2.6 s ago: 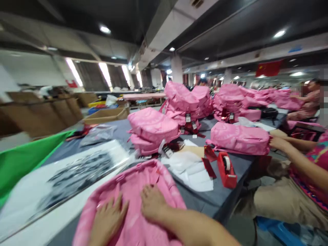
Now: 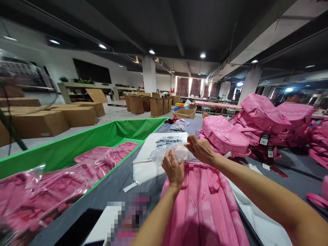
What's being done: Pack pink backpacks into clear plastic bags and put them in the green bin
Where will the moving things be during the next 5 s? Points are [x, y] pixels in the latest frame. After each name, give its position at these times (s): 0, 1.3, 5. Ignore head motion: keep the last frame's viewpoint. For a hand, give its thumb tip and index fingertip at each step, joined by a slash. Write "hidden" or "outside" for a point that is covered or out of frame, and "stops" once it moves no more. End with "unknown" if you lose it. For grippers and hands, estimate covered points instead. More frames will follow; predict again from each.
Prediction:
pink backpack: [201, 208] [201, 208] [209, 205]
clear plastic bag: [173, 150] [191, 152] [217, 231]
left hand: [179, 154]/[172, 148] [167, 154]/[167, 158] outside

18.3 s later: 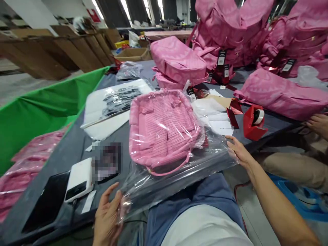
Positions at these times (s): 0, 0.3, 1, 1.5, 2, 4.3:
clear plastic bag: [168, 147] [167, 146] [168, 139] [167, 137] [169, 135] [165, 134]
left hand: [124, 190]/[119, 189] [125, 205]/[119, 197] [116, 198]/[124, 190] [146, 175]/[138, 166] [169, 167]/[164, 166] [164, 156]/[161, 161]
right hand: [227, 141]/[226, 140] [233, 152]/[230, 149] [231, 136]/[230, 138] [232, 134]/[230, 137] [234, 134]/[232, 137] [238, 128]/[241, 139]

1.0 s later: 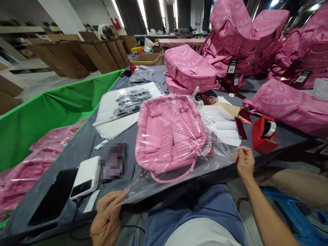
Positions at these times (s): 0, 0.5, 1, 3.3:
left hand: [118, 202]/[126, 195] [150, 182]/[143, 172] [173, 176]/[168, 174] [170, 164]/[166, 168]
right hand: [240, 149]/[238, 150] [241, 147]/[238, 149] [243, 147]/[240, 150] [249, 143]/[251, 154]

